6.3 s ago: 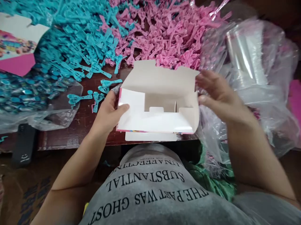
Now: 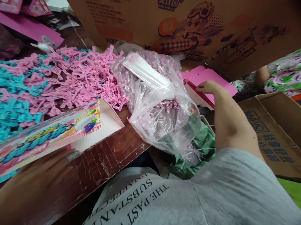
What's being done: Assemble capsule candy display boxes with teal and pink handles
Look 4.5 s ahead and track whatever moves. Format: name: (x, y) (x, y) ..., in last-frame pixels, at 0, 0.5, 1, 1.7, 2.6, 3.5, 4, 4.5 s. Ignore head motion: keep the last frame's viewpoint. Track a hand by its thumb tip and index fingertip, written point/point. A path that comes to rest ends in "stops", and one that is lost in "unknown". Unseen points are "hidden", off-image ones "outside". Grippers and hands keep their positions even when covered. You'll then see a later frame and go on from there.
pink and white die-cut card: (209, 81) (213, 85) (223, 96) (202, 90) (240, 88) (164, 138) (160, 131) (161, 123)

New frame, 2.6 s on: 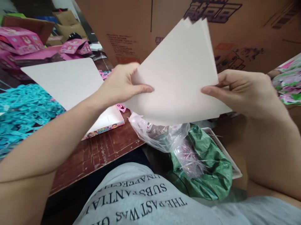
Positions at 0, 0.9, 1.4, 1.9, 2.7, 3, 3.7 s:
pink and white die-cut card: (176, 81) (155, 133) (155, 126) (153, 117) (144, 104) (133, 109) (135, 116)
left hand: (153, 86)/(145, 74) (135, 139)/(134, 142) (134, 141)/(136, 137) (138, 123)/(134, 121) (137, 111)/(139, 109) (137, 108)/(137, 101) (127, 109)/(126, 105)
right hand: (200, 88)/(206, 89) (183, 131)/(181, 128) (177, 137)/(172, 130) (175, 132)/(181, 115) (161, 103)/(159, 93) (156, 109)/(150, 100) (169, 104)/(179, 95)

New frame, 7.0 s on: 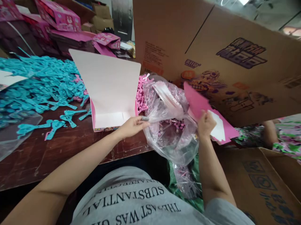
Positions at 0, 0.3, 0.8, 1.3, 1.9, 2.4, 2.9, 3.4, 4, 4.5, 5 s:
pink and white die-cut card: (197, 103) (168, 82) (127, 125) (116, 129) (115, 118) (115, 134) (116, 133) (116, 129) (116, 135) (117, 133) (121, 131)
left hand: (153, 124)/(151, 122) (165, 103)/(159, 99) (115, 128)/(118, 122) (107, 134)/(98, 133) (88, 116)/(79, 94) (109, 115)/(109, 116) (110, 116)/(109, 118) (110, 111)/(109, 115) (109, 115)/(112, 115) (121, 116)/(125, 125) (119, 122)/(121, 127)
right hand: (202, 109)/(197, 113) (181, 121)/(178, 116) (132, 132)/(131, 115) (121, 132)/(123, 126) (124, 124)/(127, 123) (127, 112)/(128, 112) (129, 116)/(128, 113) (128, 111)/(129, 110) (126, 116)/(127, 116) (116, 114)/(121, 117) (114, 117)/(124, 122)

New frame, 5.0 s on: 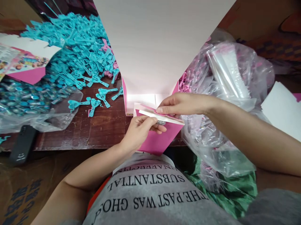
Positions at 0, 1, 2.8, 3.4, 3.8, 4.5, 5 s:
pink and white die-cut card: (160, 133) (145, 76) (145, 145) (125, 112) (161, 73) (151, 98) (160, 104)
left hand: (157, 117)/(160, 125) (108, 111)/(99, 99) (134, 128)/(144, 126) (171, 156)/(169, 148) unknown
right hand: (153, 113)/(162, 117) (194, 109)/(183, 105) (165, 120)/(165, 109) (165, 124)/(164, 126) (191, 92)/(188, 89) (178, 103)/(180, 100) (182, 105)/(186, 104)

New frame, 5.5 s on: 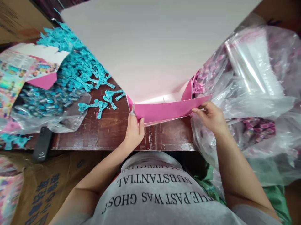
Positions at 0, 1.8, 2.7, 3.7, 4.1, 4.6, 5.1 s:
printed display box with white interior: (158, 63) (158, 63) (158, 62) (152, 55) stops
pink and white die-cut card: (165, 111) (150, 112) (153, 108) (158, 103) (161, 101) (160, 104) (160, 104)
left hand: (142, 119)/(140, 107) (130, 104)/(103, 93) (132, 103)/(128, 100) (160, 107)/(154, 92) (155, 103)/(153, 94) (107, 113)/(102, 105) (61, 100)/(54, 98)
right hand: (192, 109)/(195, 107) (162, 95)/(164, 86) (171, 94)/(170, 90) (164, 94)/(165, 89) (162, 96)/(163, 90) (96, 107)/(89, 99) (89, 115)/(86, 109)

